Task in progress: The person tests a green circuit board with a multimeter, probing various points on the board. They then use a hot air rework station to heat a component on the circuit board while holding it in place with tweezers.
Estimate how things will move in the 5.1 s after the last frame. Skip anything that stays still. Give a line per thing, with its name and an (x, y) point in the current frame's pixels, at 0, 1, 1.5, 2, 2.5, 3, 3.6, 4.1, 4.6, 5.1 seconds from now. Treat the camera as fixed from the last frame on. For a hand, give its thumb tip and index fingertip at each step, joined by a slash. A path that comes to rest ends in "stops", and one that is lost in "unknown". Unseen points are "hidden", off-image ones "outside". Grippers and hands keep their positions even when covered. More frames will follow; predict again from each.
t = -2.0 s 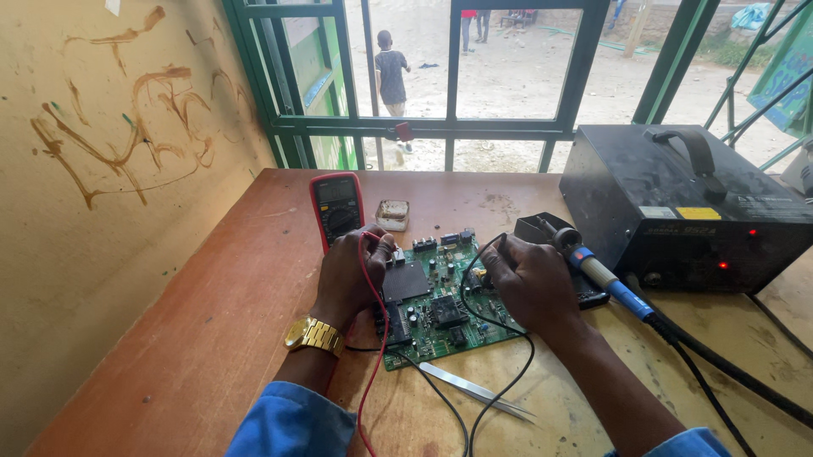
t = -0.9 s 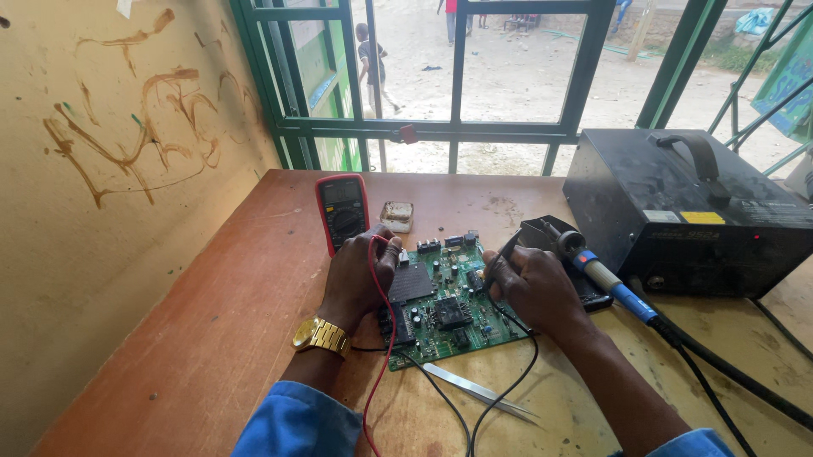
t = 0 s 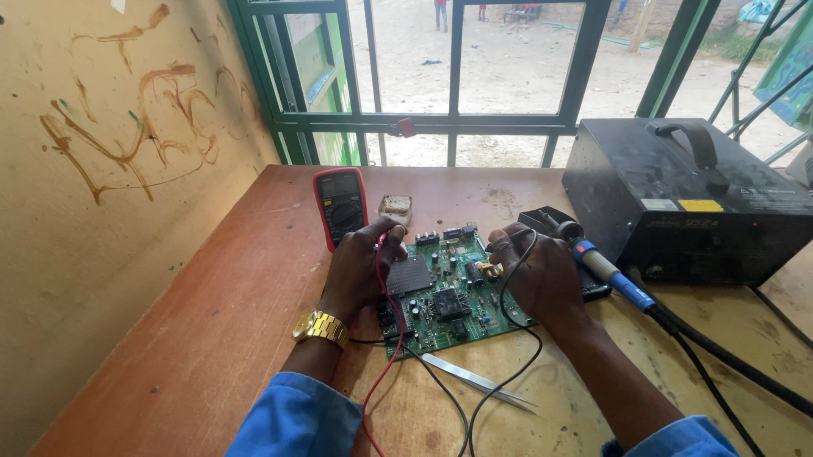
red multimeter probe: (389, 235) (285, 215) (302, 215) (285, 217) (302, 204) (463, 267) (464, 269) (468, 270) (479, 287) (490, 305)
black multimeter probe: (508, 239) (498, 255) (498, 251) (501, 247) (518, 232) (508, 243) (504, 246) (499, 253) (511, 256) (503, 266)
left hand: (402, 229)/(409, 233) (317, 206)/(290, 194) (322, 201)/(309, 201) (305, 197)/(291, 198) (307, 190)/(318, 188) (475, 254)/(476, 270) (477, 261)/(472, 275) (488, 273)/(478, 280) (491, 291)/(483, 287) (491, 317)/(480, 304)
right hand: (494, 228)/(489, 248) (482, 250)/(475, 251) (483, 247)/(477, 249) (487, 244)/(479, 244) (496, 227)/(491, 236) (493, 236)/(492, 252) (483, 247)/(482, 264) (481, 255)/(478, 268) (483, 259)/(482, 273) (491, 262)/(485, 278)

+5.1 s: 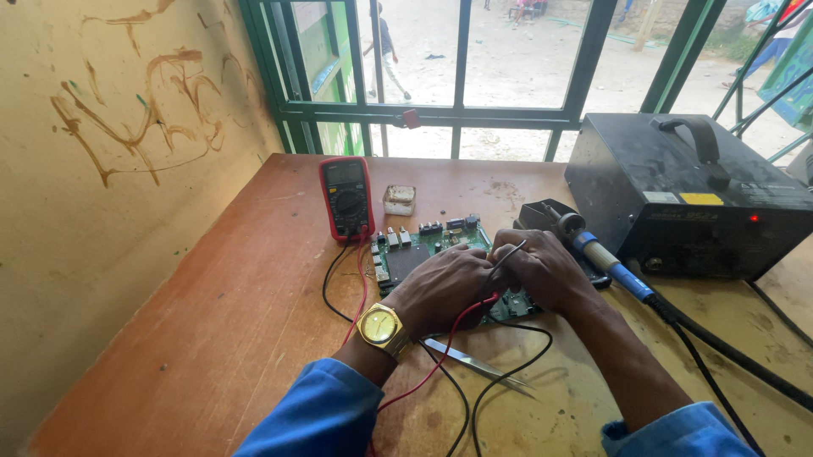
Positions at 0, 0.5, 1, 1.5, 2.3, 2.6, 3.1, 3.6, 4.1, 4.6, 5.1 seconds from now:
red multimeter probe: (493, 294) (494, 293) (449, 222) (455, 237) (374, 194) (372, 209) (394, 214) (422, 227) (437, 239) stops
black multimeter probe: (507, 256) (510, 247) (519, 217) (491, 229) (383, 172) (390, 184) (408, 199) (441, 221) (437, 238) stops
clear-handled screwdriver: hidden hidden hidden hidden hidden hidden hidden hidden (558, 285) (547, 274) (537, 265)
left hand: (494, 306)/(483, 294) (502, 307)/(493, 292) (447, 225)/(451, 222) (462, 240)/(469, 234) (386, 188)/(392, 192) (380, 203)/(379, 200) (399, 212)/(388, 207) (419, 232)/(419, 227) (379, 205)/(393, 186) (413, 213)/(389, 185) (421, 218)/(380, 179)
right hand: (495, 253)/(488, 269) (502, 248)/(489, 263) (509, 224)/(511, 210) (471, 228)/(469, 228) (498, 227)/(491, 237) (504, 226)/(499, 235) (496, 238)/(493, 247) (499, 239)/(497, 245) (534, 207)/(534, 231) (558, 270)/(572, 276) (551, 280)/(554, 271)

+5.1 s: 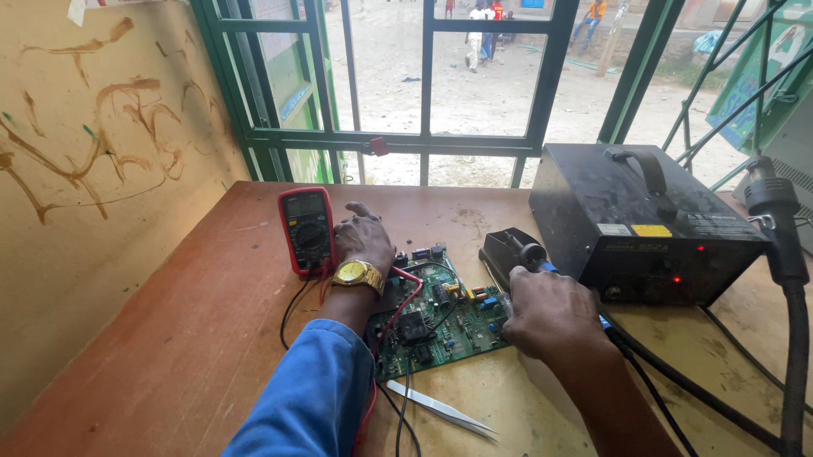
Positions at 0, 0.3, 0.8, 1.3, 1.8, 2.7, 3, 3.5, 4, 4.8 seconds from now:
small white flux container: (377, 221) (384, 216) (415, 248) (415, 262) (411, 260) (407, 254) (401, 248) (406, 255) (385, 241) (411, 255)
clear-handled screwdriver: (503, 296) (496, 278) (509, 227) (458, 275) (424, 294) (406, 308) (414, 296) (404, 291) (436, 286) (465, 354)
left hand: (390, 246)/(347, 207) (386, 229)/(354, 200) (413, 274)/(380, 200) (408, 283)/(395, 212) (403, 275)/(393, 215) (401, 263)/(393, 223) (395, 260)/(377, 213) (397, 265)/(395, 228) (396, 261)/(355, 206) (429, 279)/(385, 216)
right hand: (517, 311)/(520, 301) (499, 305)/(509, 288) (517, 229)/(515, 217) (449, 273)/(447, 265) (421, 305)/(424, 304) (413, 294)/(403, 311) (420, 281)/(403, 300) (398, 297)/(411, 318) (433, 266)/(438, 284) (480, 360)/(487, 368)

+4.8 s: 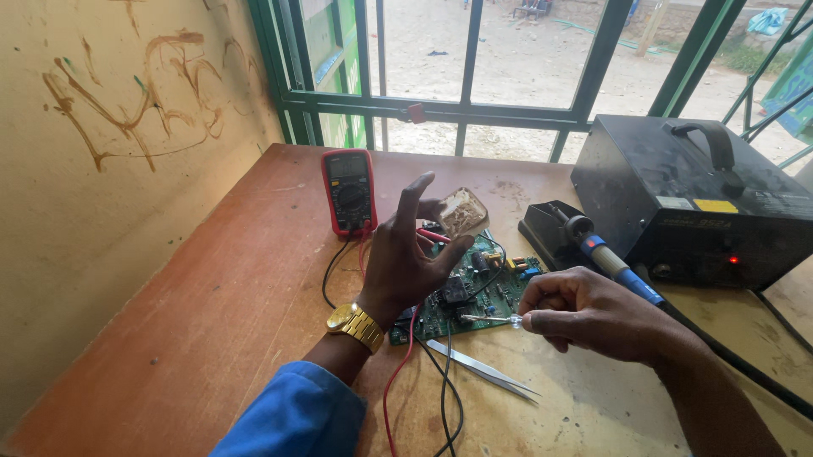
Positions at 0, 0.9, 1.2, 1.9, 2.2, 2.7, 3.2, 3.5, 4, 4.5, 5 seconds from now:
small white flux container: (462, 213) (505, 267) (486, 258) (436, 200) (441, 210) (437, 205) stops
clear-handled screwdriver: (503, 319) (516, 321) (492, 320) (476, 301) (463, 309) (463, 307) (461, 309) (465, 308) (473, 305) (477, 298) (503, 265)
left hand: (472, 242)/(432, 176) (496, 274)/(487, 211) (476, 253)/(467, 208) (436, 198)/(423, 175) (450, 209)/(432, 173) (447, 209)/(434, 177) (450, 212)/(441, 180) (451, 213)/(442, 181) (453, 215)/(442, 181) (449, 212)/(436, 178) (447, 210)/(421, 177)
right hand: (519, 325)/(524, 334) (538, 324)/(542, 329) (509, 325)/(501, 325) (493, 313)/(492, 311) (476, 317)/(483, 318) (479, 320)/(485, 316) (474, 318)/(482, 315) (478, 318)/(484, 314) (484, 316)/(490, 312) (488, 308)/(493, 307) (520, 272)/(518, 270)

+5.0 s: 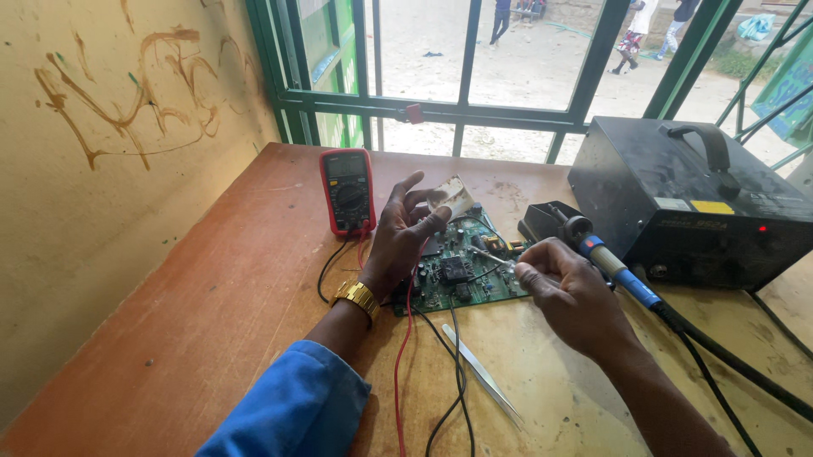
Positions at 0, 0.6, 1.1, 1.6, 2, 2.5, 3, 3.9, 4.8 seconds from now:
red multimeter probe: (421, 220) (421, 220) (421, 220) (421, 220) (421, 220) (423, 210) (419, 209) (377, 171) (300, 205)
black multimeter probe: hidden (448, 217) (448, 217) (448, 217) (448, 217) (448, 217) (439, 224) (380, 185) (290, 244)
small white flux container: (452, 199) (435, 188) (445, 175) (479, 176) (497, 195) stops
clear-handled screwdriver: (504, 264) (521, 233) (507, 219) (497, 220) (502, 221) (505, 220) (509, 219) (515, 223) (515, 223)
left hand: (449, 209)/(422, 176) (431, 212)/(411, 174) (440, 204)/(423, 179) (455, 218)/(421, 176) (427, 230)/(413, 205) (418, 229)/(408, 210) (416, 221)/(418, 219) (338, 182)/(351, 179) (287, 208)/(288, 205)
right hand: (522, 271)/(519, 269) (528, 253)/(529, 243) (509, 223)/(507, 216) (497, 241)/(493, 239) (499, 243)/(499, 241) (504, 253)/(505, 242) (504, 259)/(503, 242) (429, 261)/(423, 284) (469, 354)/(458, 335)

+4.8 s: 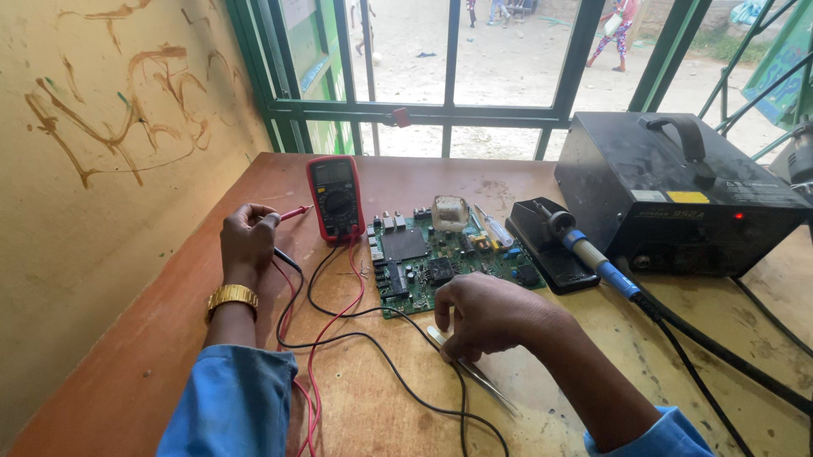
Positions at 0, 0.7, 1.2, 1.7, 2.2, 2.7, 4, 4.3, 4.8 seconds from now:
red multimeter probe: (288, 215) (310, 227) (306, 237) stops
silver tweezers: (467, 366) (458, 291) (454, 238) (445, 238) (427, 215) (442, 220) (465, 216) (470, 211) (469, 210)
black hot air gun: (803, 160) (803, 160) (803, 160) (803, 160) (803, 160) (803, 160) (803, 160) outside outside
left hand: (276, 218)/(278, 215) (300, 223)/(292, 217) (462, 257)/(460, 237) (466, 250)/(459, 245) (440, 224)/(436, 212) (461, 221)/(456, 211) (479, 221)/(474, 215) stops
right hand: (455, 354)/(445, 336) (439, 263)/(436, 253) (446, 229)/(448, 222) (444, 218)/(447, 213) (452, 212)/(449, 214) (471, 219)/(468, 225) (622, 163)/(622, 160) outside/(756, 195) outside/(765, 235)

